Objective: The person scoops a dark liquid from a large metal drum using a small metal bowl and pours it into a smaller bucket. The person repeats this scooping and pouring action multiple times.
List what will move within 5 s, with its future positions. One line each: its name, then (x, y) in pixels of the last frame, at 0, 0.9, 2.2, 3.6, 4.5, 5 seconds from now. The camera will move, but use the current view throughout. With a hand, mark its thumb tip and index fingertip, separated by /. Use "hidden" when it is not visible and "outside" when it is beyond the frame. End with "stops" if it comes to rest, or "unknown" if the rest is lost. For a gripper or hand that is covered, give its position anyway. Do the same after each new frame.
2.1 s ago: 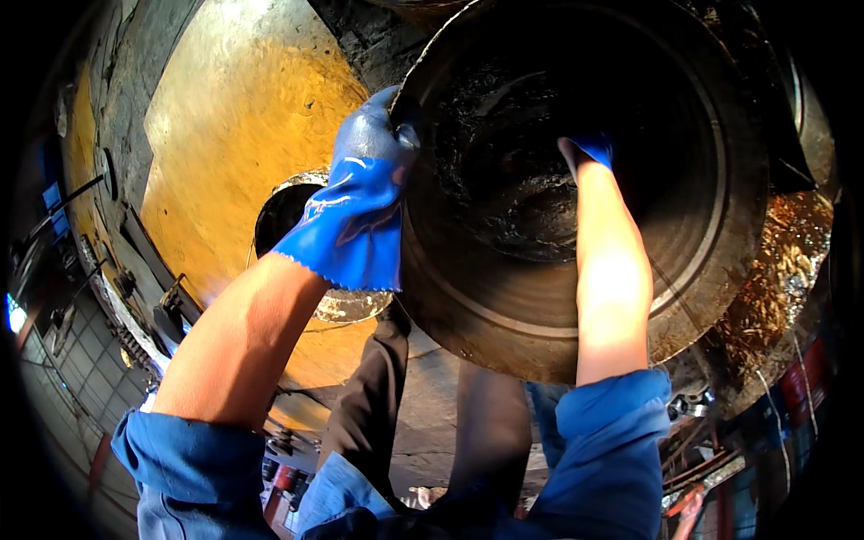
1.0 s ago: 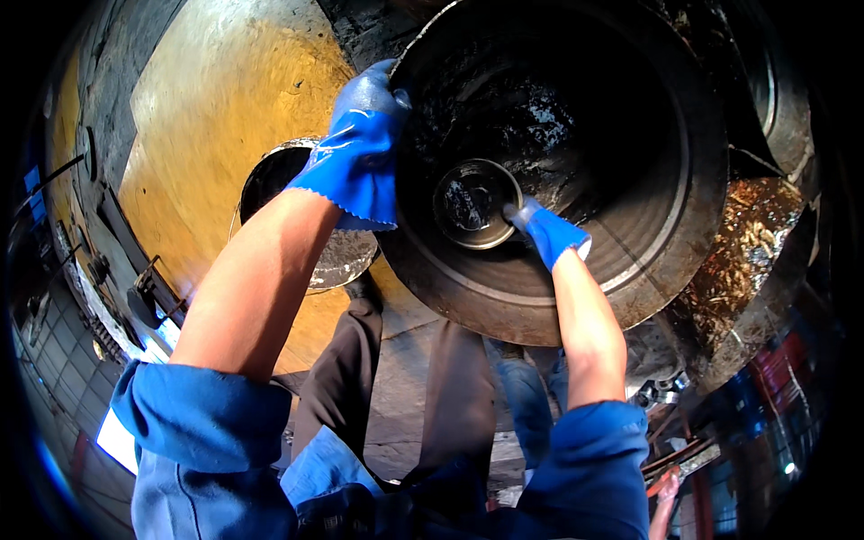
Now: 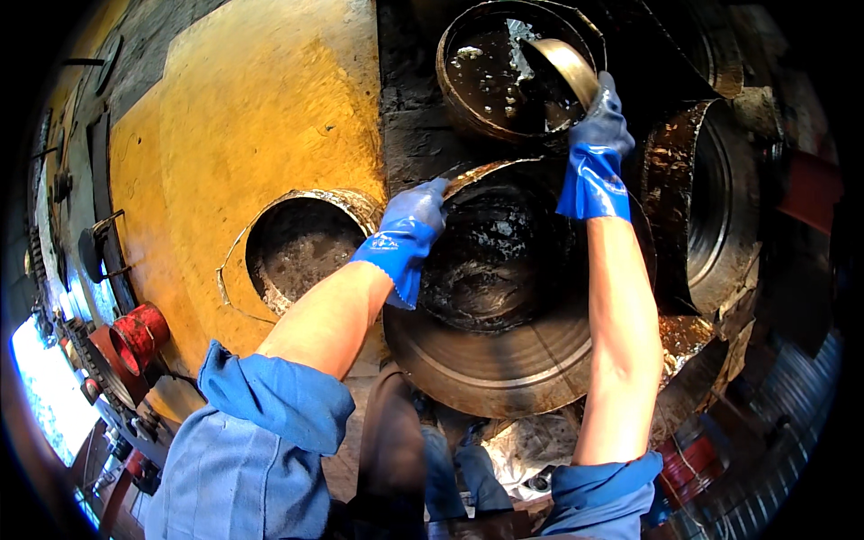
small metal bowl: (562, 78) (546, 293) (447, 293) (635, 82) hidden hidden
left hand: (438, 207)/(446, 186) (419, 185)/(422, 166) (429, 192)/(433, 174) (440, 204)/(449, 184) (433, 186)/(434, 174) (423, 181)/(425, 165)
right hand: (582, 106)/(608, 82) (560, 307)/(568, 299) (477, 293)/(478, 290) (644, 116)/(655, 113) (547, 279)/(547, 285) (463, 262)/(466, 257)

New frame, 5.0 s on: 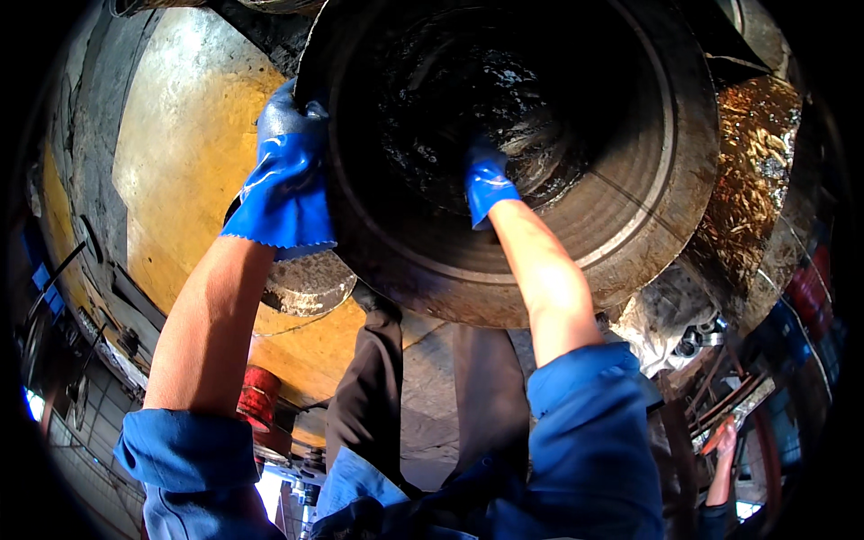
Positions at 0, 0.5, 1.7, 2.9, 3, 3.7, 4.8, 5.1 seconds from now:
small metal bowl: hidden (478, 178) outside hidden hidden (469, 186) outside outside
left hand: (310, 98)/(306, 82) (337, 88)/(329, 70) (344, 110)/(339, 81) (324, 92)/(317, 83) (320, 94)/(312, 86) (330, 90)/(321, 74) (343, 106)/(336, 87) (339, 106)/(336, 79)
right hand: (466, 144)/(470, 138) (493, 176)/(492, 169) unknown

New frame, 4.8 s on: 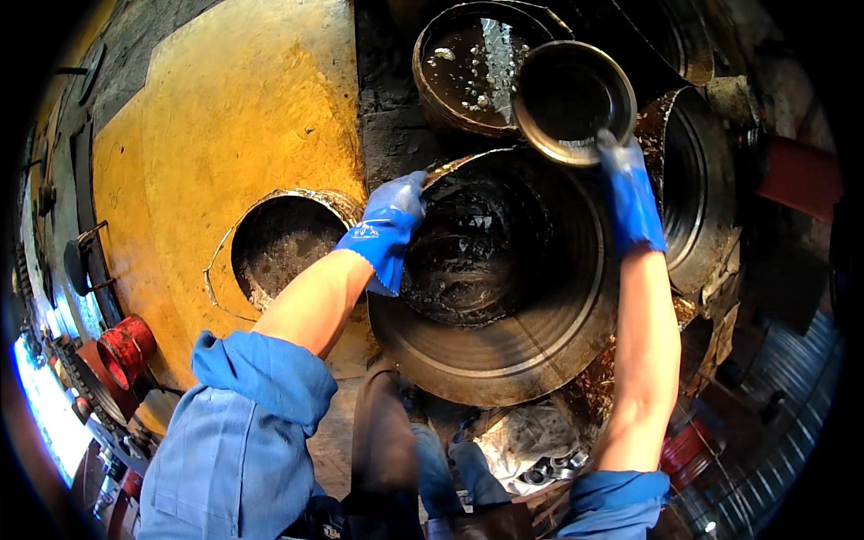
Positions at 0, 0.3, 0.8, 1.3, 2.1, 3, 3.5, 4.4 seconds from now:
small metal bowl: (575, 103) (541, 64) (619, 127) (535, 264) hidden (437, 297) (540, 222) (552, 55)
left hand: (421, 199)/(423, 181) (421, 198)/(429, 178) (424, 199)/(428, 183) (420, 191)/(428, 169) (428, 183)/(430, 165) (428, 177)/(417, 151) (154, 270)/(140, 249) (201, 431)/(191, 428)
right hand: (594, 129)/(599, 127) (568, 84)/(578, 74) (609, 184)/(612, 180) (546, 276)/(549, 277) (494, 281)/(499, 278) (461, 300)/(464, 290) (553, 262)/(545, 252) (575, 90)/(593, 70)

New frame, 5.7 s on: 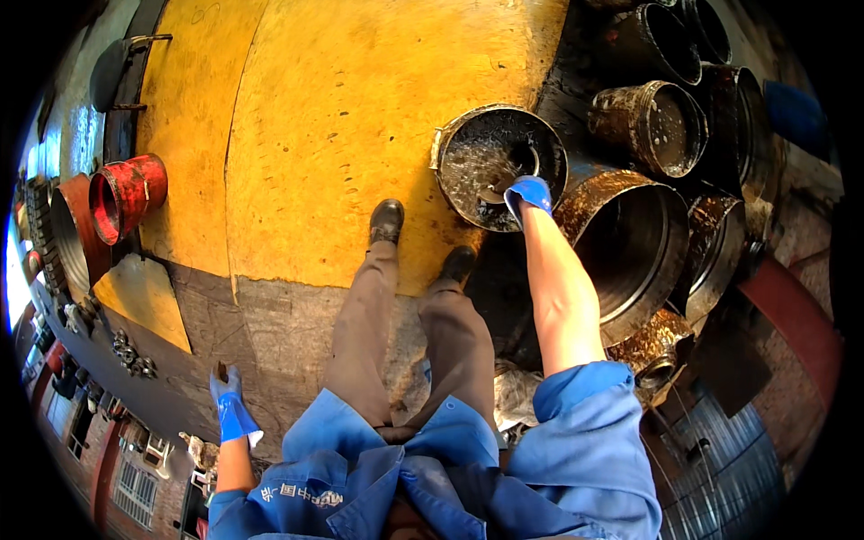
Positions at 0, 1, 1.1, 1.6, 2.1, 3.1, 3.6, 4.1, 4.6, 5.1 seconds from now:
small metal bowl: (510, 167) (511, 159) (522, 155) (580, 189) (604, 193) (575, 155) (573, 186) (562, 186) (592, 213) (556, 222)
left hand: (232, 367)/(219, 362) (246, 381)/(238, 378) (248, 379)/(238, 378) (267, 368)/(259, 368) (270, 382)/(263, 381) (227, 422)/(228, 425) (232, 452)/(245, 448) (226, 419)/(238, 416) (168, 367)/(178, 370) (123, 274)/(131, 283)
right hand: (515, 183)/(514, 188) (512, 178)/(519, 182) (528, 179)/(535, 182) (566, 136)/(585, 154) (579, 170)/(613, 155) (566, 152)/(578, 154) (566, 149)/(559, 151) (565, 215)/(557, 207) (585, 240)/(583, 238) (542, 258)/(535, 247)

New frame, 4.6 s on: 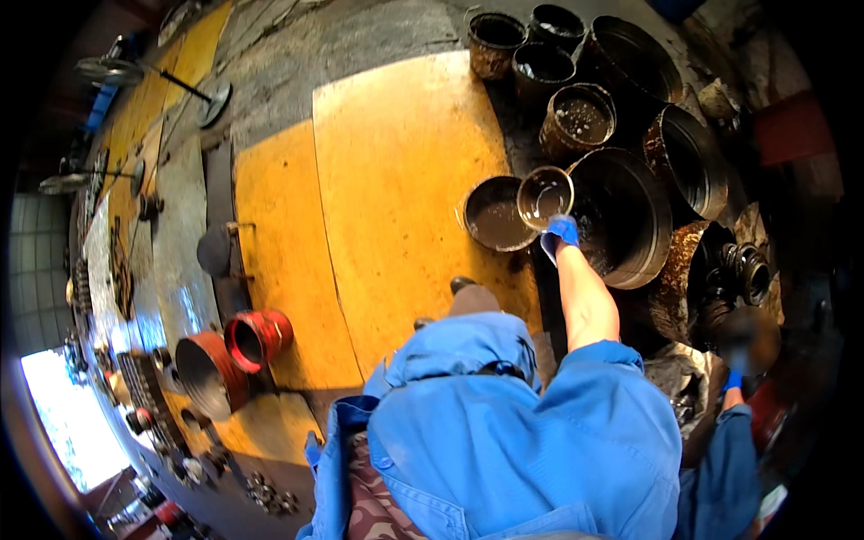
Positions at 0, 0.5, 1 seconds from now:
small metal bowl: (545, 198) (528, 216) (534, 237)
left hand: (322, 431)/(331, 434) (280, 363)/(287, 370) (239, 242)/(240, 249)
right hand: (555, 215)/(552, 215) (533, 239)/(528, 237) (528, 256)/(524, 255)

